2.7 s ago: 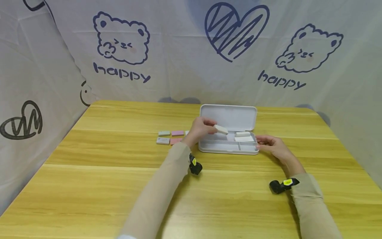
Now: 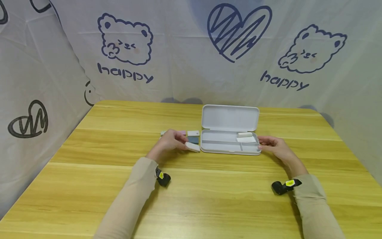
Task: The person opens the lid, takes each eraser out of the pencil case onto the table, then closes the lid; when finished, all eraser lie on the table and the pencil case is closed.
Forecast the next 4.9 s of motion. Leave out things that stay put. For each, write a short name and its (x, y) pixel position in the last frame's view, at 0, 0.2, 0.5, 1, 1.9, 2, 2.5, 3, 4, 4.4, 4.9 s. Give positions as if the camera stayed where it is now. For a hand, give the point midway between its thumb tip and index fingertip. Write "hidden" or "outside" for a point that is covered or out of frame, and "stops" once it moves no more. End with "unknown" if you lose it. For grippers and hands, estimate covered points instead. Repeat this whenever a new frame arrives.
left hand: (186, 144) (185, 145) (185, 146) (185, 142) (206, 134) (208, 134) (218, 133) (226, 131) (236, 134) stops

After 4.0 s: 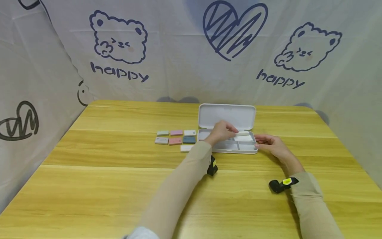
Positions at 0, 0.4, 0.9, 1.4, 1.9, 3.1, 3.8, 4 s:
white eraser: (243, 133) (243, 133) (243, 133) (242, 133) (239, 132) (234, 129) (226, 130) (223, 131)
left hand: (233, 133) (234, 135) (234, 136) (234, 137) (233, 130) (226, 126) (218, 127) (216, 128)

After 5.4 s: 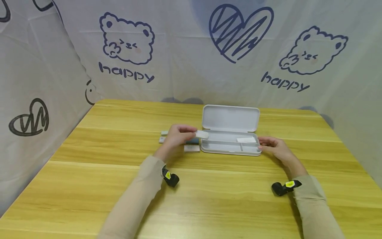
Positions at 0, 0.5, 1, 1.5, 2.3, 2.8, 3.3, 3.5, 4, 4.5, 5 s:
white eraser: (202, 134) (189, 135) (178, 145) (176, 148) stops
left hand: (195, 131) (182, 132) (172, 140) (170, 145) (170, 140) (186, 135) (201, 131) (207, 130) (223, 130) (231, 133) (234, 136)

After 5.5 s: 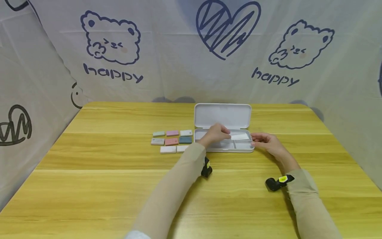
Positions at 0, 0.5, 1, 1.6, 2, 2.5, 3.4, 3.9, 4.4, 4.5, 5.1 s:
long white eraser: (239, 137) (239, 137) (241, 136) (241, 136) (242, 137) (243, 138) (240, 136) (237, 135) (234, 133) (233, 133) (227, 133)
left hand: (227, 134) (230, 136) (231, 134) (231, 133) (232, 134) (233, 137) (231, 131) (230, 130) (225, 130) (225, 130) (217, 129)

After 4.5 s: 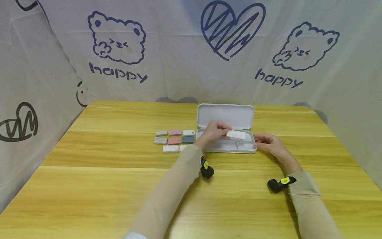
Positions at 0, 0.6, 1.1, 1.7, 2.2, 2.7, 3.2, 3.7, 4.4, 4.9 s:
long white eraser: (236, 134) (229, 133) (220, 134) (207, 135) (194, 136) (179, 136) (162, 139) (151, 145) stops
left hand: (228, 130) (220, 129) (211, 130) (198, 132) (185, 133) (171, 133) (155, 136) (146, 141) stops

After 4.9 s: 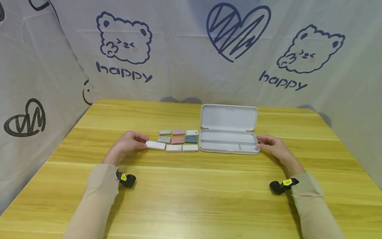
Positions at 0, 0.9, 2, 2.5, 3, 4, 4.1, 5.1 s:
left hand: (149, 142) (157, 130) (187, 125) (199, 122) (206, 115) (222, 101) (222, 101) (221, 106)

